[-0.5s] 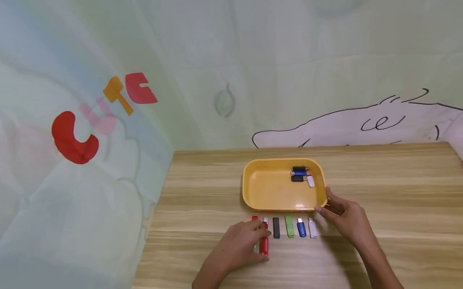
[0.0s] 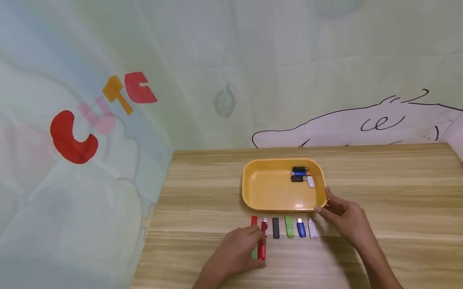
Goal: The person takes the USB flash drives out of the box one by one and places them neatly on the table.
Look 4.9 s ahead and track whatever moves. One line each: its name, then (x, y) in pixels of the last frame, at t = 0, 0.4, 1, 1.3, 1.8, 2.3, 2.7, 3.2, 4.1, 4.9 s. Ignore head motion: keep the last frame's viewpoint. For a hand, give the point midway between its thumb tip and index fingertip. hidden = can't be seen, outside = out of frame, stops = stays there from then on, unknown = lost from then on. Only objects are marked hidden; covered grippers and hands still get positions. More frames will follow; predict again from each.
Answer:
left hand: (256, 253) (256, 256) (256, 256) (256, 256) (256, 256) (256, 256) (257, 256) (257, 255) (267, 231) (272, 208)

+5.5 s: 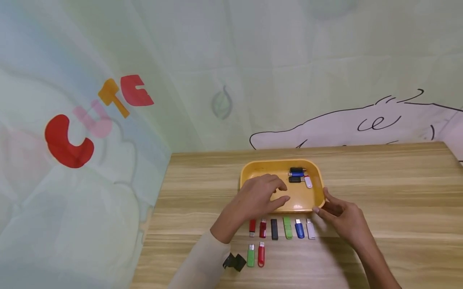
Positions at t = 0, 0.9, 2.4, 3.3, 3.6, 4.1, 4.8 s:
black USB flash drive: (296, 179) (296, 179) (298, 179) (296, 183) (293, 188) stops
left hand: (277, 195) (281, 185) (286, 182) (283, 183) (282, 188) stops

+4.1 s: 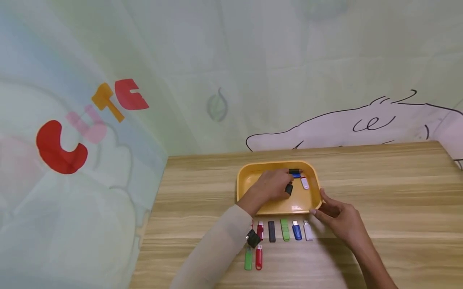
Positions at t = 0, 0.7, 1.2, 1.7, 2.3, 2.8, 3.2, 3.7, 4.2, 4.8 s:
black USB flash drive: (289, 189) (289, 190) (289, 191) (288, 191) (286, 192) (283, 194) (279, 197) (277, 203) (273, 210) (271, 222)
left hand: (281, 189) (280, 191) (281, 192) (280, 191) (277, 193) (273, 196) (272, 198) (269, 205) (265, 212) (261, 223)

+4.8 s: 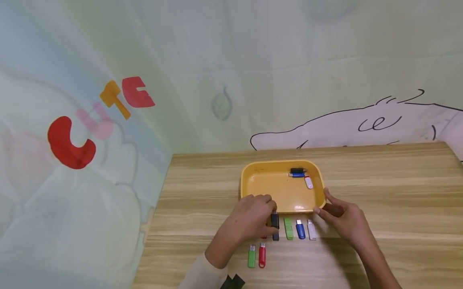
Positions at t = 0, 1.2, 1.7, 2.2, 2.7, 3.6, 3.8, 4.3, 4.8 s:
black USB flash drive: (275, 220) (273, 243) (275, 252) (276, 256) stops
left hand: (265, 221) (264, 244) (266, 252) (268, 257) stops

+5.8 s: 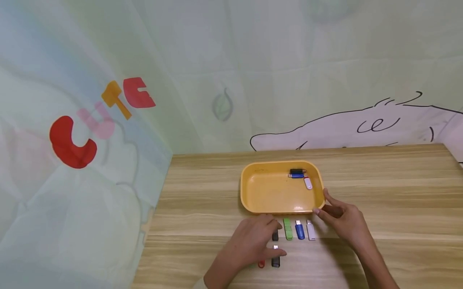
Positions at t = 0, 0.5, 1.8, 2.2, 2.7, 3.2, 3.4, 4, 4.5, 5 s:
left hand: (273, 240) (277, 223) (288, 201) (290, 195) (291, 191) (291, 188) (291, 187) (298, 182) stops

